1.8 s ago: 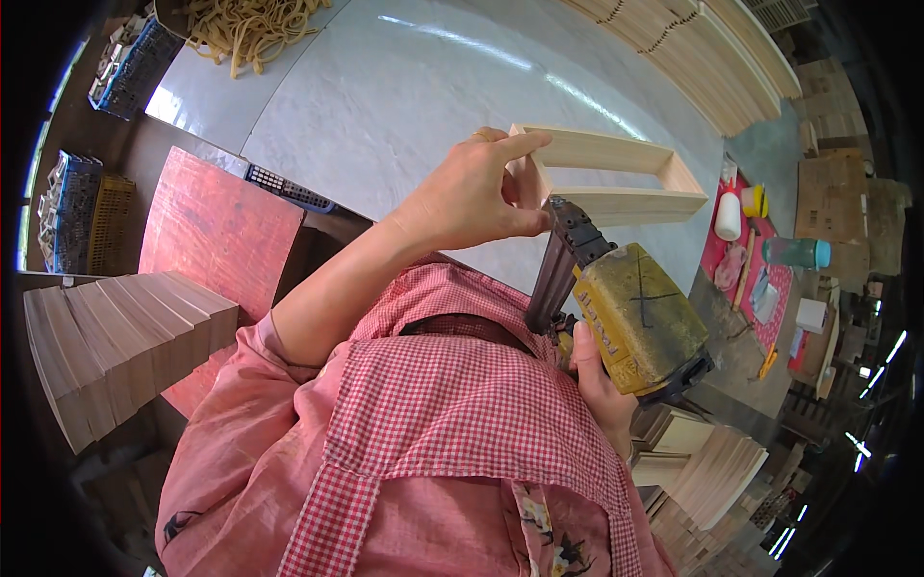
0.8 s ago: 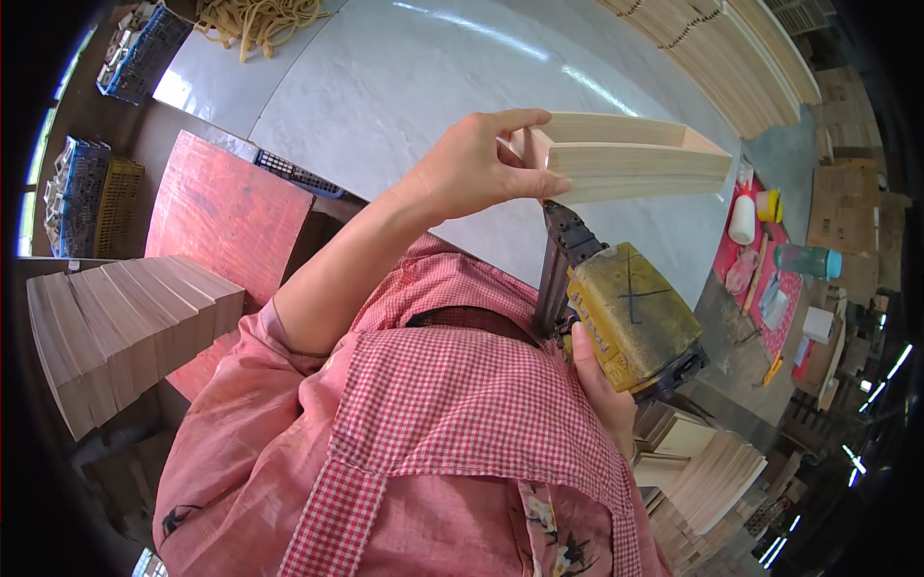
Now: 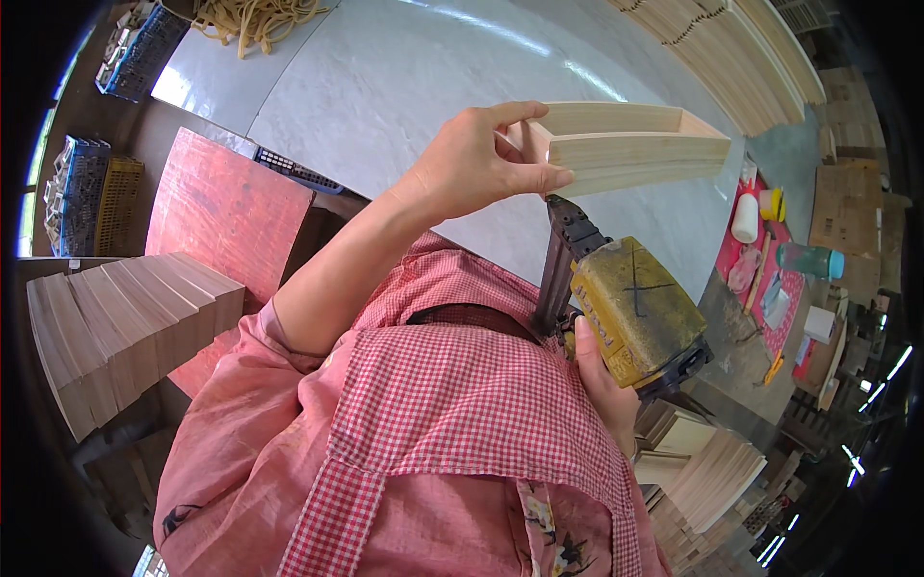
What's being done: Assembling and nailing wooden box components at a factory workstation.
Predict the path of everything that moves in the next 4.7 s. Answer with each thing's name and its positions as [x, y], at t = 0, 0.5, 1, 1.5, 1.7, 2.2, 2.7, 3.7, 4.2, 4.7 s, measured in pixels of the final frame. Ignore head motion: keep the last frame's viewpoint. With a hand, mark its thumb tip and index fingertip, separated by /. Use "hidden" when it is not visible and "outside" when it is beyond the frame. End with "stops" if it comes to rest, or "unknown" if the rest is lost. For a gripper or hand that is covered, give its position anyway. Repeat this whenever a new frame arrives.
rectangular wooden box frame: [624, 147] [545, 148] [549, 146] [523, 151] [538, 150] [543, 142] [552, 136] [525, 140] [533, 135] [545, 142]
yellow pneumatic nail gun: [628, 306] [758, 324] [729, 335] stops
white glue bottle with red nozzle: [745, 216] [745, 216] [745, 216] [746, 209] [748, 217] [687, 195] [529, 163] [549, 104] [599, 138] [662, 185]
left hand: [560, 185]/[536, 122] [440, 155]/[455, 83] [425, 127]/[433, 122] [409, 131]/[412, 125] [417, 136]/[413, 121] [449, 150]/[439, 117] [453, 153]/[445, 119] [451, 155]/[443, 121] [450, 154]/[443, 122] [444, 152]/[437, 121]
right hand: [569, 342]/[581, 313] [723, 351]/[746, 341] [711, 356]/[735, 349] [733, 215]/[751, 225] [739, 215]/[750, 225] [699, 212]/[709, 200] [525, 194]/[571, 143] [535, 129]/[580, 91] [581, 158]/[629, 128] [637, 196]/[685, 182]

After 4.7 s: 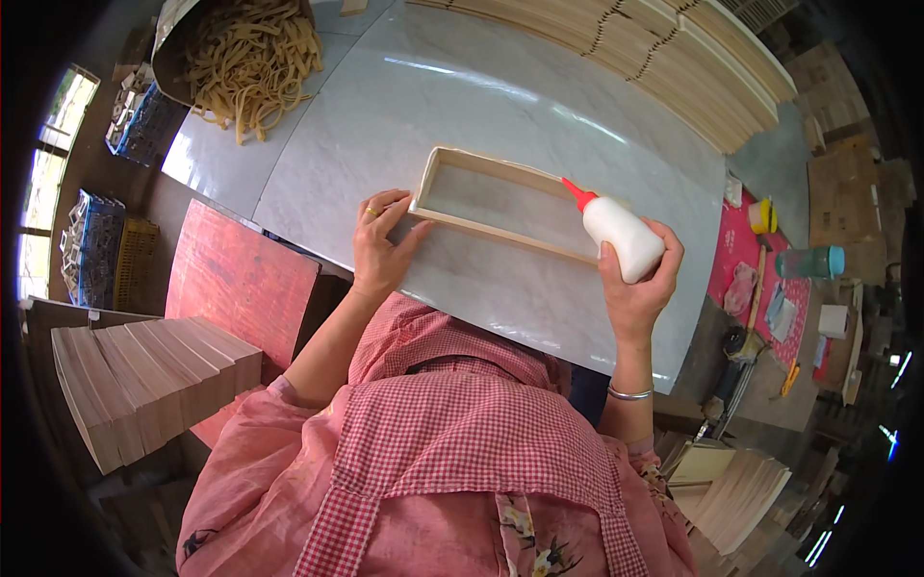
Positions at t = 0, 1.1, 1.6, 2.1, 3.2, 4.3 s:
white glue bottle with red nozzle: [619, 235] [658, 323] [510, 263] [534, 275] [652, 332] [730, 234]
right hand: [605, 246]/[650, 224] [644, 334]/[689, 318] [500, 282]/[548, 243] [515, 292]/[562, 257] [640, 341]/[683, 329] [613, 176]/[614, 139]

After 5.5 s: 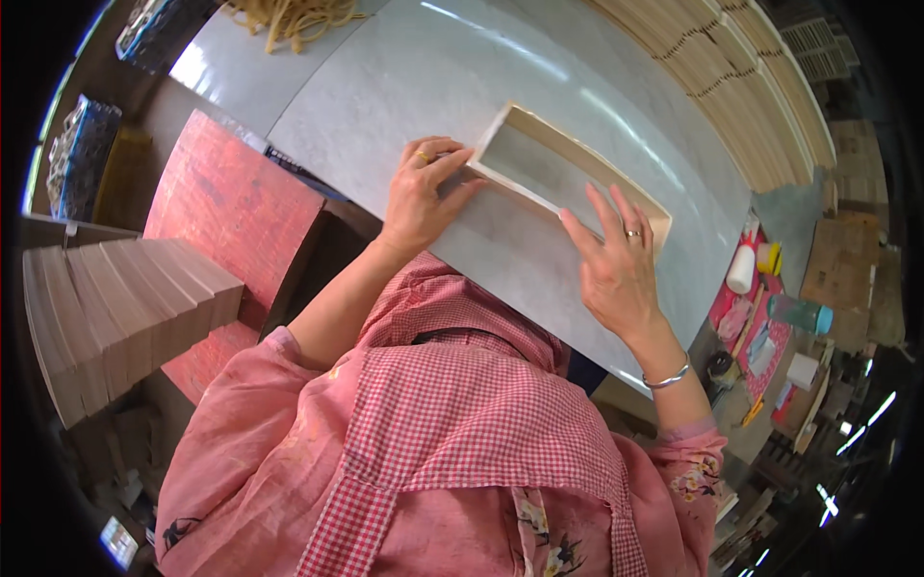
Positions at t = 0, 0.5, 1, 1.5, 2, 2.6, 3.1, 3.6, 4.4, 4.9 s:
rectangular wooden box frame: [566, 177] [540, 185] [479, 150] [508, 132] [525, 140] [587, 211] [587, 211] [587, 211] [558, 209] [565, 214]
thin wooden panel: hidden hidden hidden [643, 502] [630, 498] [732, 320] [623, 235] [602, 185] [581, 185] [589, 188]
left hand: [470, 185]/[472, 153] [437, 179]/[439, 150] [409, 151]/[398, 132] [422, 137]/[410, 117] [423, 133]/[419, 111] [577, 236]/[588, 205] [524, 167]/[536, 162] [448, 145]/[443, 128] [453, 164]/[452, 151] [452, 162]/[453, 150]
right hand: [588, 252]/[567, 214] [706, 310]/[715, 292] [715, 298]/[712, 301] [687, 465]/[684, 477] [621, 487]/[610, 502] [696, 371]/[717, 365] [646, 297]/[683, 257] [649, 271]/[681, 212] [620, 255]/[641, 200] [626, 239]/[650, 206]

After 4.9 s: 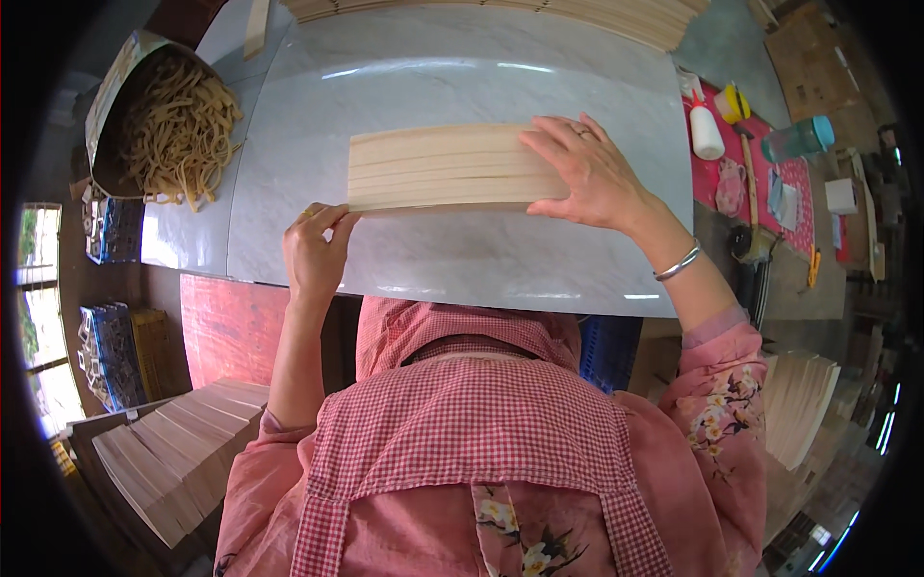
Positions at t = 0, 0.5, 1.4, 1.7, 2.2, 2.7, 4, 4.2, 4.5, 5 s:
rectangular wooden box frame: [456, 202] [470, 201] [486, 201] [459, 194] [448, 196] [448, 193] hidden hidden hidden [516, 200]
yellow pneumatic nail gun: [749, 251] [749, 251] [754, 253] [751, 247] [756, 229] [661, 201] [666, 203] [660, 200] [651, 196] [655, 185]
thin wooden panel: [459, 166] [475, 166] [481, 159] [461, 164] [463, 164] [463, 160] [519, 177] stops
left hand: [352, 218]/[348, 208] [346, 216]/[342, 208] [447, 208]/[427, 176] [533, 191]/[516, 153] [540, 192]/[527, 154] [540, 189]/[525, 157] [465, 213]/[457, 167] [464, 217]/[455, 173] [466, 215]/[457, 171] [455, 221]/[450, 177]
right hand: [544, 182]/[541, 138] [581, 209]/[586, 210] [739, 270]/[763, 260] [738, 269]/[758, 263] [740, 256]/[743, 262] [646, 243]/[660, 236] [653, 243]/[664, 234] unknown

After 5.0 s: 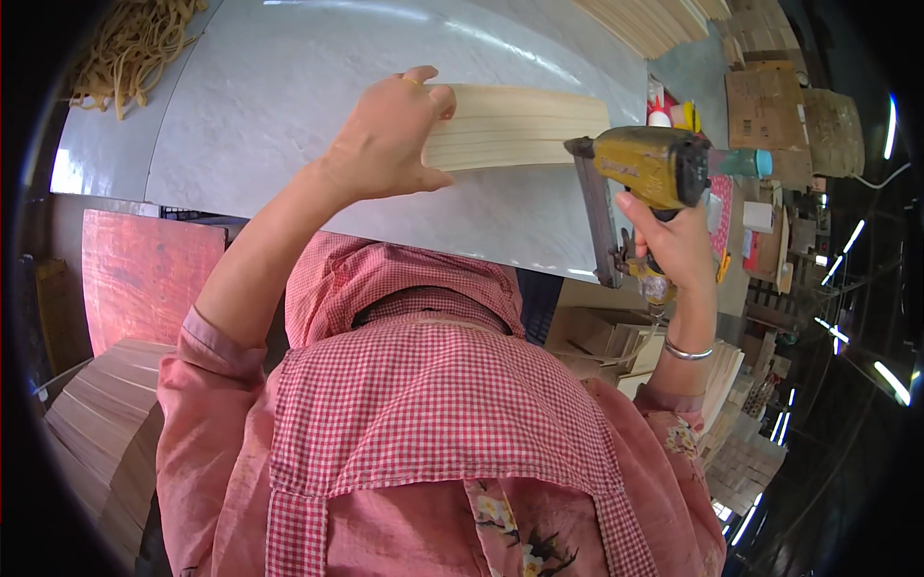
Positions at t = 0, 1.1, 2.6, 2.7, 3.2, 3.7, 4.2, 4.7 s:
rectangular wooden box frame: [505, 150] [469, 140] [446, 132] stops
yellow pneumatic nail gun: [647, 169] [537, 166] [584, 226] [585, 223] [593, 214] [617, 197] [622, 197] [625, 244]
thin wooden panel: [513, 125] [502, 113] [468, 100] [468, 100] [468, 101] [468, 102] stops
left hand: [431, 160]/[441, 112] [421, 173]/[432, 110] [384, 32]/[364, 23] [380, 31]/[362, 21] [374, 32]/[361, 27] unknown
right hand: [620, 202]/[628, 197] [522, 213]/[531, 185] [573, 261]/[581, 233] [573, 261]/[581, 231] [584, 245]/[594, 226] [601, 230]/[609, 204] [600, 242]/[606, 224] [604, 269]/[612, 247]

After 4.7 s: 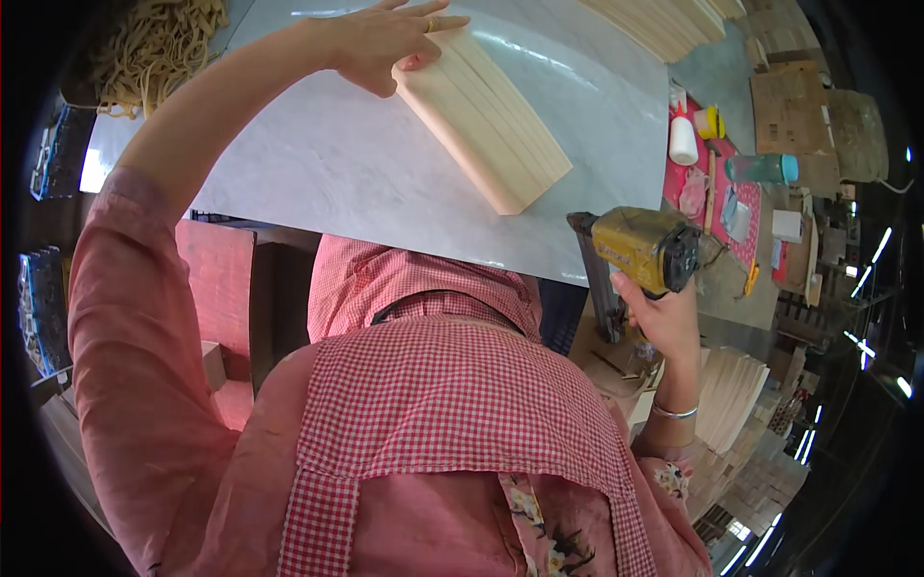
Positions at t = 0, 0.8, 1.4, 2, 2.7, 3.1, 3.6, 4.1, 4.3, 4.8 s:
rectangular wooden box frame: [465, 141] [490, 158] hidden hidden hidden [465, 157] [462, 145] stops
yellow pneumatic nail gun: [641, 252] [663, 186] [662, 198] [628, 179] [620, 184] [612, 186] [505, 206] [505, 211] stops
thin wooden panel: [488, 115] [488, 127] [491, 131] [495, 133] [495, 132] [488, 132] [486, 126] stops
left hand: [412, 70]/[437, 52] [429, 149]/[427, 125] [432, 151]/[431, 125] [455, 160]/[448, 136] [459, 164]/[453, 134] [430, 194]/[405, 97] [416, 200]/[382, 98] stops
right hand: [619, 279]/[627, 256] [642, 211]/[649, 211] [636, 217]/[642, 218] [606, 210]/[615, 208] [594, 214]/[602, 219] [582, 222]/[591, 207] [486, 254]/[493, 227] stops

